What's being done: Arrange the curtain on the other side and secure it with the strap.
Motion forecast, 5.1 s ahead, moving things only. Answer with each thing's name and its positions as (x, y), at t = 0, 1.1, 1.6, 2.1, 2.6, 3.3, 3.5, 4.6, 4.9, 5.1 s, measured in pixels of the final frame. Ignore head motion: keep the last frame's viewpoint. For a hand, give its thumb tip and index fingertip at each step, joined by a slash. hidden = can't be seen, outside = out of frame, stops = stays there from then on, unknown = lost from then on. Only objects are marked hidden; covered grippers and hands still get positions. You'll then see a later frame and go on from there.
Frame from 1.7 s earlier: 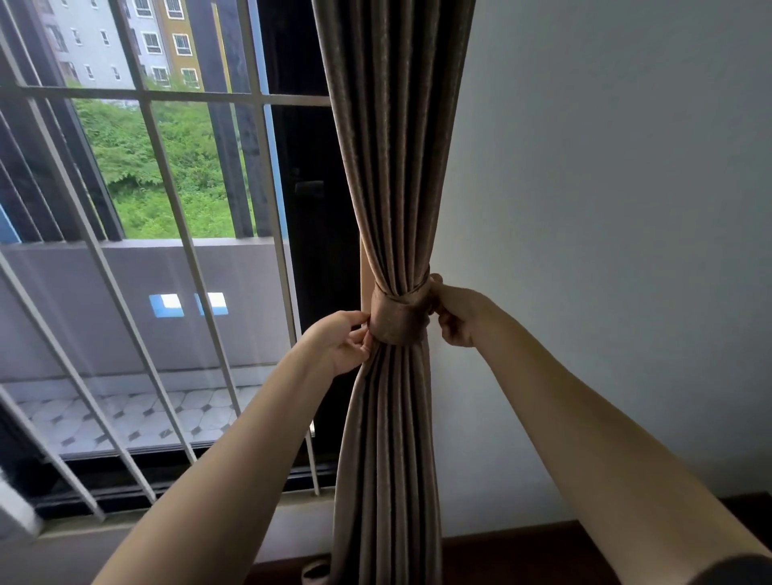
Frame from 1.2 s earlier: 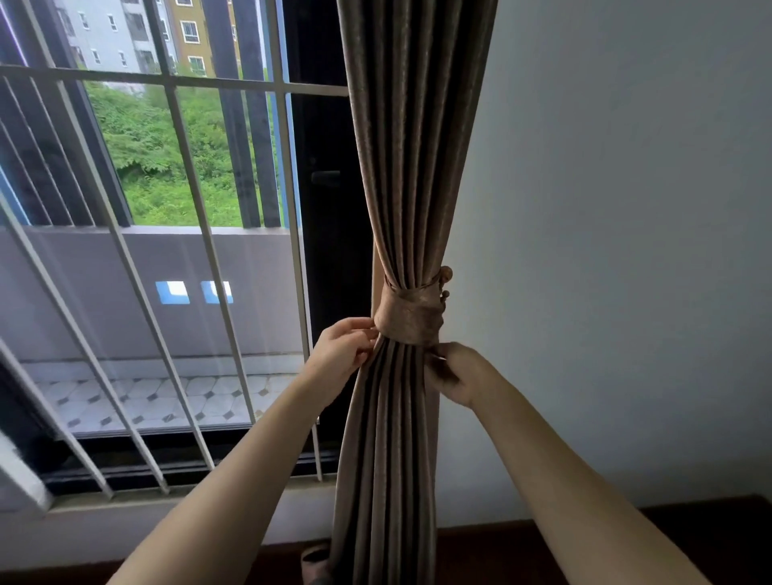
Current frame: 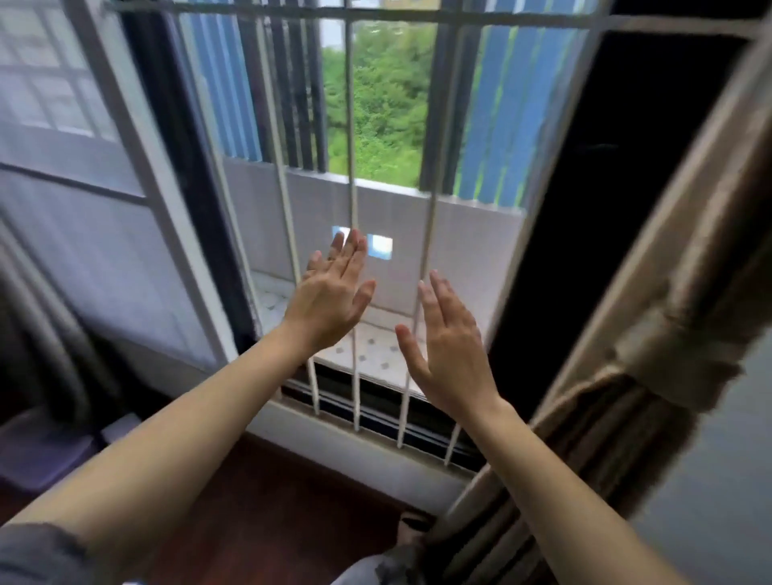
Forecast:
brown pleated curtain: (42, 326) (42, 326) (42, 326) (42, 326) outside outside outside outside outside outside
left hand: (367, 279)/(352, 238) outside outside outside outside outside outside outside outside outside
right hand: (390, 322)/(412, 277) outside outside outside outside outside outside outside outside outside

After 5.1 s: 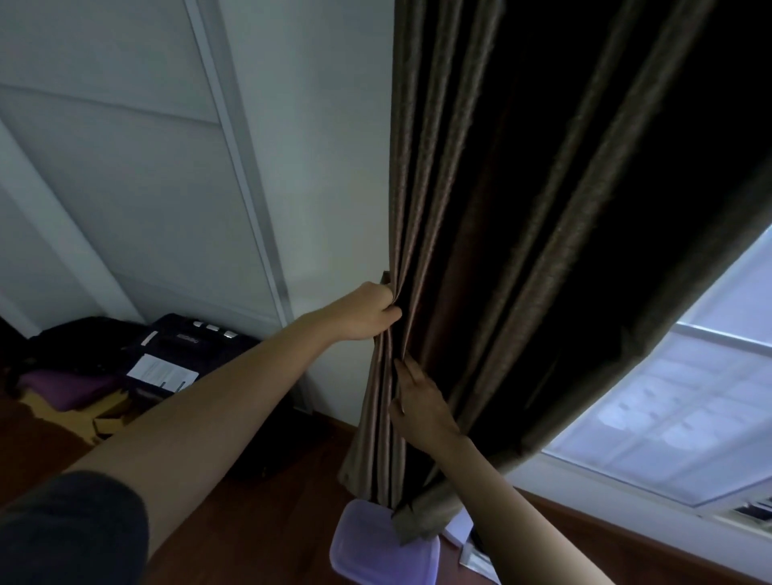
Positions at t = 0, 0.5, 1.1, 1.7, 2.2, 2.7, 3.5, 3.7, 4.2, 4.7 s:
brown pleated curtain: (507, 241) (523, 246) (526, 237) (532, 237) (534, 243) (528, 249) (530, 244) (532, 244) (529, 250) (486, 248)
left hand: (396, 306)/(382, 318) (426, 316)/(405, 326) (404, 300)/(396, 310) (419, 303)/(405, 313) (454, 317)/(436, 319) (427, 309)/(414, 308) (446, 312)/(431, 327) (450, 315)/(435, 332) (463, 315)/(441, 324) (447, 311)/(446, 307)
right hand: (393, 397)/(396, 353) (387, 401)/(400, 354) (464, 317)/(491, 278) (412, 393)/(417, 352) (405, 402)/(406, 357) (508, 280)/(559, 248) (440, 380)/(436, 351) (435, 377)/(432, 352) (424, 391)/(426, 345) (494, 348)/(505, 304)

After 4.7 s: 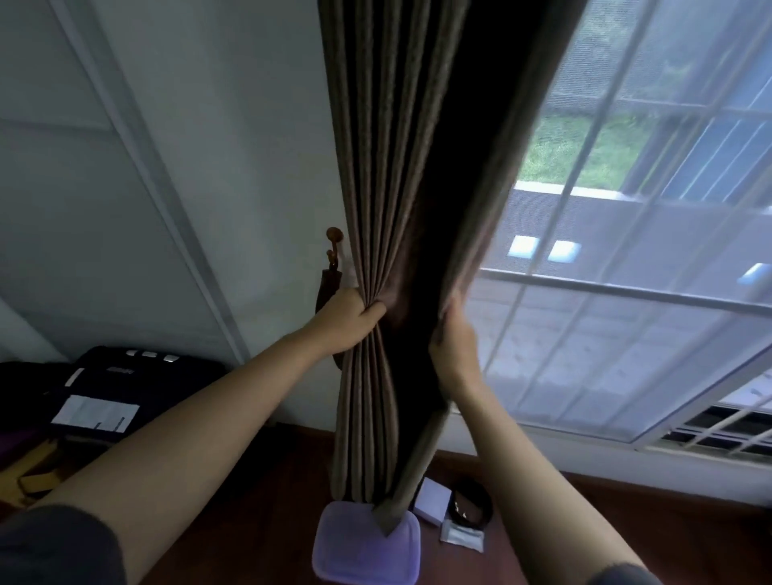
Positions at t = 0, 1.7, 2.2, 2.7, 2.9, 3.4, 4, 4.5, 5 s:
brown pleated curtain: (416, 235) (395, 214) (405, 218) (397, 221) (319, 208) (176, 190) (216, 205) (370, 189) (431, 180)
brown fabric curtain strap: (327, 296) (327, 296) (327, 296) (327, 296) (327, 302) (326, 314) (348, 322) (446, 304) (461, 293)
left hand: (383, 301)/(383, 298) (378, 298)/(363, 289) (402, 313)/(406, 313) (422, 305)/(404, 288) (358, 290)/(338, 263) (233, 270)/(213, 236) (260, 267)/(245, 236) (391, 275)/(370, 253) (445, 261)/(420, 251)
right hand: (434, 330)/(439, 287) (429, 279)/(414, 259) (407, 318)/(398, 302) (384, 318)/(371, 319) (371, 318)/(365, 309) (318, 307)/(314, 301) (363, 301)/(365, 308) (443, 306)/(463, 320) (429, 312)/(419, 314)

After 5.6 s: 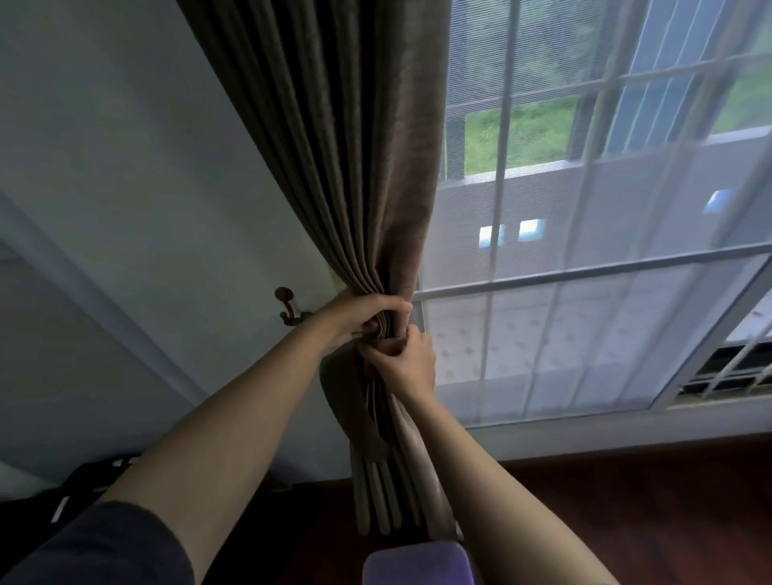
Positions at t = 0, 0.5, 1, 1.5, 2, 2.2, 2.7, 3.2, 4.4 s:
brown pleated curtain: (368, 223) (360, 225) (352, 222) (373, 221) (369, 224) (349, 227) (340, 225) (348, 227) (352, 222)
brown fabric curtain strap: (350, 374) (347, 372) (372, 390) (351, 362) (365, 383) (362, 394) (361, 384) (363, 387) (369, 370)
left hand: (412, 310)/(400, 301) (340, 381)/(338, 345) (361, 362)/(370, 357) (325, 333)/(320, 331) (366, 359)/(366, 325) (383, 382)/(383, 344) (382, 375)/(382, 338) (382, 380)/(385, 348) (345, 330)/(349, 330)
right hand: (360, 344)/(390, 334) (370, 353)/(385, 337) (347, 358)/(368, 336) (374, 345)/(385, 338) (368, 356)/(372, 347) (390, 368)/(373, 357) (392, 352)/(376, 324) (388, 357)/(393, 342) (398, 318)/(408, 319)

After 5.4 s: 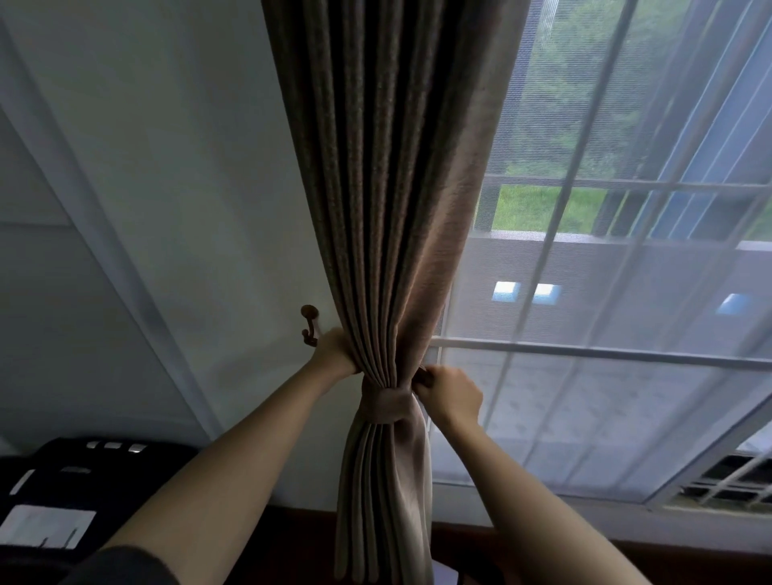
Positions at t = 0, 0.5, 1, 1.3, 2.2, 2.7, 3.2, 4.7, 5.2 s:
brown pleated curtain: (390, 253) (386, 264) (389, 274) (394, 272) (395, 262) (395, 262) (397, 262) (390, 259) (390, 255)
brown fabric curtain strap: (386, 403) (392, 416) (407, 422) (393, 410) (366, 386) (361, 379) stops
right hand: (417, 377)/(422, 386) (464, 430)/(478, 442) (414, 481)/(407, 467) (433, 499)/(416, 443) (347, 412)/(405, 365) (350, 400)/(390, 372) (349, 399)/(388, 378) (341, 394)/(381, 376) (344, 395)/(382, 376)

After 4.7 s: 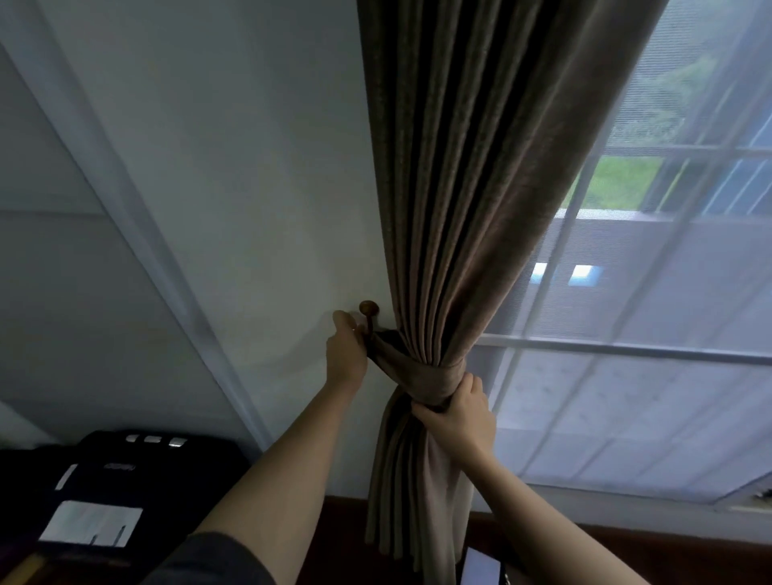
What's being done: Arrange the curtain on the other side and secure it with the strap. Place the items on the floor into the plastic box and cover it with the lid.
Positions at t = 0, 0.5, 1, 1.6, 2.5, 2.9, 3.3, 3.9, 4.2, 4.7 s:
brown pleated curtain: (458, 247) (459, 242) (454, 253) (427, 286) (434, 289) (433, 292) (411, 307) (422, 422) stops
left hand: (352, 327)/(354, 331) (371, 346)/(367, 335) (366, 358)/(374, 338) (396, 432)/(397, 430) (406, 430)/(390, 431) (407, 431)/(392, 442) (398, 454)/(389, 442) outside outside outside
right hand: (412, 402)/(452, 381) (416, 404)/(453, 380) (447, 428)/(459, 382) (435, 432)/(420, 401) (430, 423)/(440, 415) (449, 422)/(449, 418) (449, 459)/(452, 454) outside/(529, 565) outside outside

